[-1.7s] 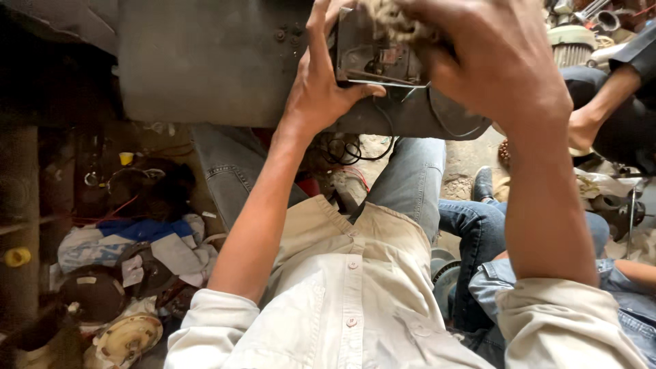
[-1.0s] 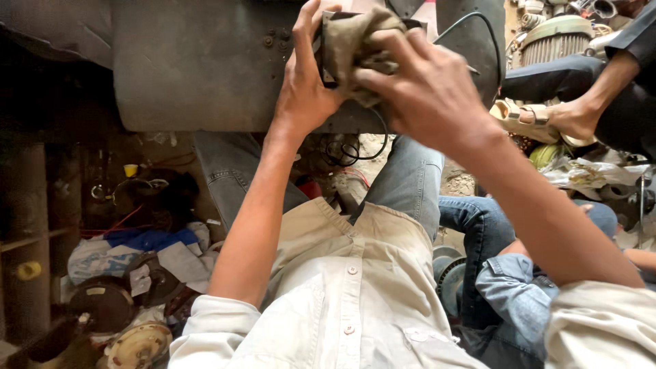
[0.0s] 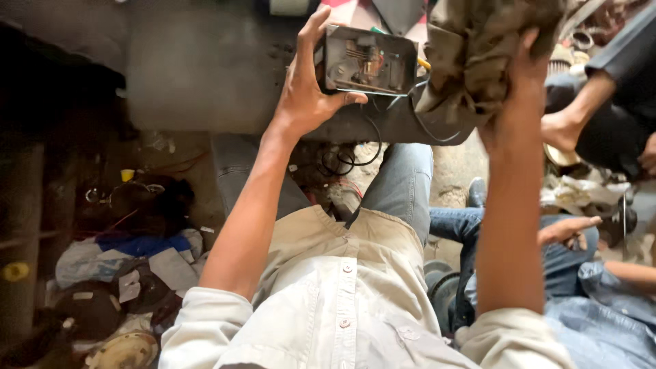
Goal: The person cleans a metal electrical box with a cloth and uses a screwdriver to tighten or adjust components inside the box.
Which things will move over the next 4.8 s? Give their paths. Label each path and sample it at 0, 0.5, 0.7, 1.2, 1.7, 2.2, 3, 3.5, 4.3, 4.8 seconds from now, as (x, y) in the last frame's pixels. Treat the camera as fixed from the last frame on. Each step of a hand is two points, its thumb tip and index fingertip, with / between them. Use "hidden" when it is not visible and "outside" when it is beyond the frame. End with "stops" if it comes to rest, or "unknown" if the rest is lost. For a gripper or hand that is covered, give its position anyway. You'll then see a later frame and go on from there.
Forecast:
open metal electrical box with cord: (370, 62) (287, 36) (252, 50) (154, 91) (160, 81) (159, 71) (165, 92) (155, 66) (159, 91) (166, 83)
dirty olive-brown cloth: (480, 53) (449, 33) (452, 24) outside outside outside (225, 49) (152, 123) outside (238, 53)
left hand: (369, 102)/(322, 12) (306, 90)/(213, 19) (280, 101)/(175, 43) (206, 106)/(94, 124) (208, 91)/(103, 119) (208, 88)/(99, 115) (207, 96)/(104, 118) (193, 105)/(100, 119) (200, 101)/(116, 116) (204, 104)/(126, 114)
right hand: (541, 52)/(517, 42) (471, 51)/(470, 35) (466, 32)/(459, 37) (324, 53)/outside (297, 55)/(294, 21) (324, 44)/(321, 33) (307, 65)/(291, 55) (264, 117)/(251, 102) (397, 3)/outside (347, 93)/(327, 70)

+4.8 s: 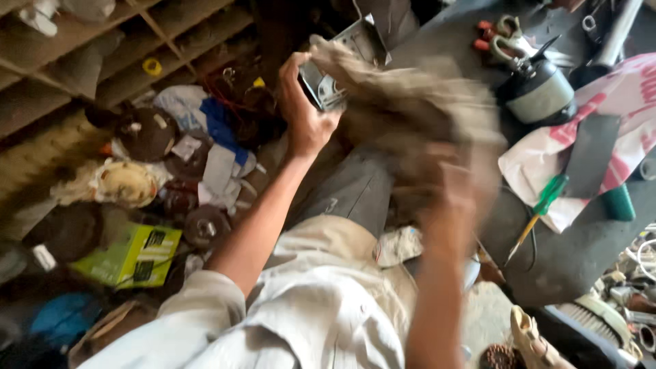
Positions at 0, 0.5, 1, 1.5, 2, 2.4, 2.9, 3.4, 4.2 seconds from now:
open metal electrical box with cord: (343, 62) (346, 64) (364, 65) (496, 198) (486, 195) (482, 194) (485, 189) stops
dirty olive-brown cloth: (420, 108) (336, 141) outside (578, 214) stops
left hand: (347, 95)/(302, 54) (345, 99)/(298, 56) (375, 113)/(316, 44) (462, 218)/(491, 147) (451, 212)/(493, 149) (459, 165)/(475, 123) (459, 150)/(460, 151) (465, 153)/(468, 145) (465, 154)/(450, 158)
right hand: (440, 190)/(444, 163) (366, 201)/(374, 172) outside (570, 271)/(601, 266) (458, 235)/(550, 225) (461, 217)/(533, 204) (466, 209)/(537, 208) (465, 206)/(538, 206) (461, 205)/(542, 202)

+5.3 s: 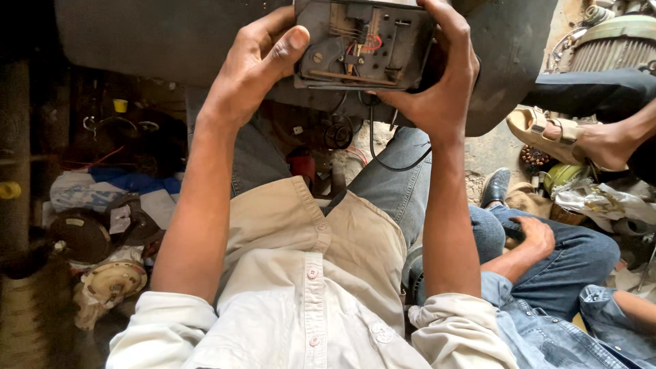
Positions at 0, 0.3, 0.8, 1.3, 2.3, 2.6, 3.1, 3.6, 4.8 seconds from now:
open metal electrical box with cord: (361, 45) (363, 44) (359, 43) (362, 40) (360, 41) (358, 41) (362, 43) (371, 23) (439, 9)
left hand: (299, 45)/(316, 33) (292, 32)/(291, 56) (292, 28)/(301, 51) (295, 37)/(313, 15) (288, 29)/(308, 51) (285, 27)/(311, 48) (293, 38)/(315, 17) (282, 23)/(315, 5) (431, 29)/outside
right hand: (367, 86)/(429, 9) (367, 86)/(428, 5) (363, 83)/(424, 3) (362, 85)/(427, 3) (360, 87)/(427, 3) (361, 84)/(426, 3) (362, 88)/(430, 3) (374, 80)/outside (420, 78)/outside

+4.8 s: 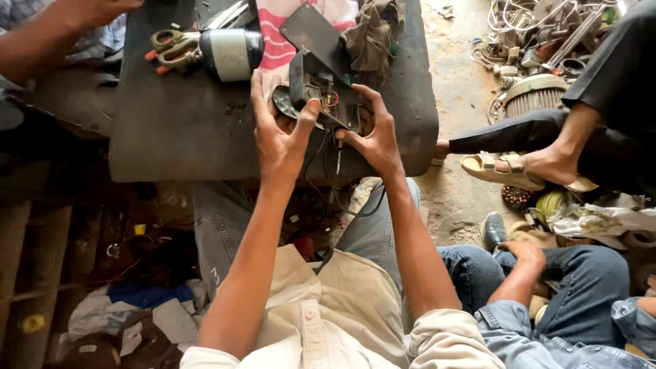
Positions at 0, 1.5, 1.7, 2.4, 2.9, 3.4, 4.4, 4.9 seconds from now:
open metal electrical box with cord: (324, 94) (324, 92) (322, 91) (340, 100) (336, 102) (337, 100) (319, 96) (319, 108)
left hand: (313, 106)/(258, 71) (307, 98)/(253, 65) (297, 108)/(257, 67) (328, 99)/(281, 67) (313, 102)/(283, 66) (314, 104)/(287, 68) (291, 113)/(262, 77) (294, 120)/(251, 91)
right hand: (331, 136)/(352, 84) (328, 134)/(352, 84) (329, 135)/(351, 84) (343, 134)/(365, 83) (340, 136)/(364, 84) (341, 136)/(368, 82) (327, 138)/(353, 85) (326, 146)/(357, 87)

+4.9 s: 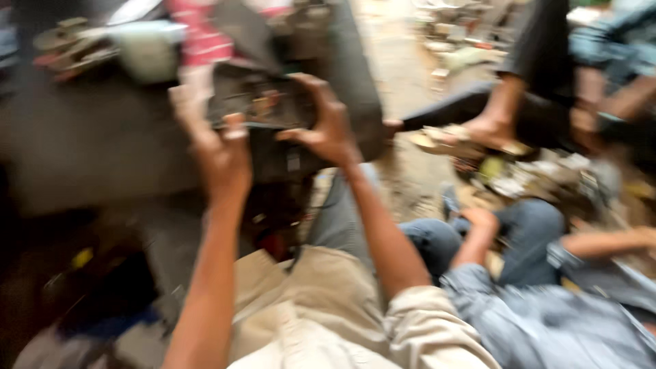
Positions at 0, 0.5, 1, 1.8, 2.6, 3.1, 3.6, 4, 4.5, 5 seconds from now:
open metal electrical box with cord: (261, 99) (258, 102) (256, 106) (256, 108) (257, 112) (258, 117) (260, 117) (248, 116) (245, 110) (241, 113)
left hand: (235, 117)/(180, 91) (223, 129)/(185, 88) (225, 136)/(193, 96) (225, 141)/(189, 102) (227, 145)/(199, 111) (235, 153)/(199, 116) (233, 151)/(189, 108) (221, 147)/(186, 104) (219, 147)/(183, 99) (219, 149)/(181, 101)
right hand: (277, 139)/(299, 72) (281, 139)/(300, 68) (281, 142)/(297, 71) (280, 147)/(297, 73) (282, 146)/(298, 76) (294, 150)/(305, 81) (290, 138)/(311, 78) (278, 133)/(295, 75) (275, 128)/(292, 75) (271, 129)/(285, 74)

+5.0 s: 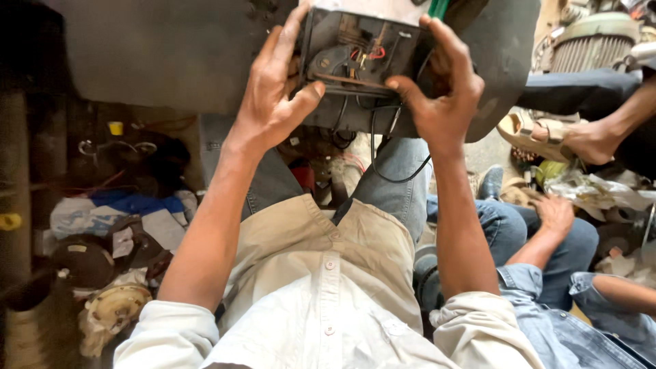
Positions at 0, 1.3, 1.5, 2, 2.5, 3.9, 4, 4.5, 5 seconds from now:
open metal electrical box with cord: (362, 49) (362, 57) (362, 55) (362, 56) (360, 54) (376, 49) (374, 57) (363, 56) (371, 61)
left hand: (320, 85)/(301, 10) (300, 70)/(280, 18) (300, 68)/(275, 17) (296, 68)/(276, 23) (298, 68)/(275, 14) (309, 70)/(301, 17) (314, 68)/(302, 14) (302, 56)/(293, 13) (306, 62)/(281, 6)
right hand: (384, 80)/(435, 18) (368, 102)/(433, 31) (369, 101)/(433, 28) (367, 102)/(430, 25) (387, 101)/(435, 13) (415, 72)/(464, 24) (413, 72)/(455, 23) (368, 106)/(440, 26) (371, 109)/(443, 30)

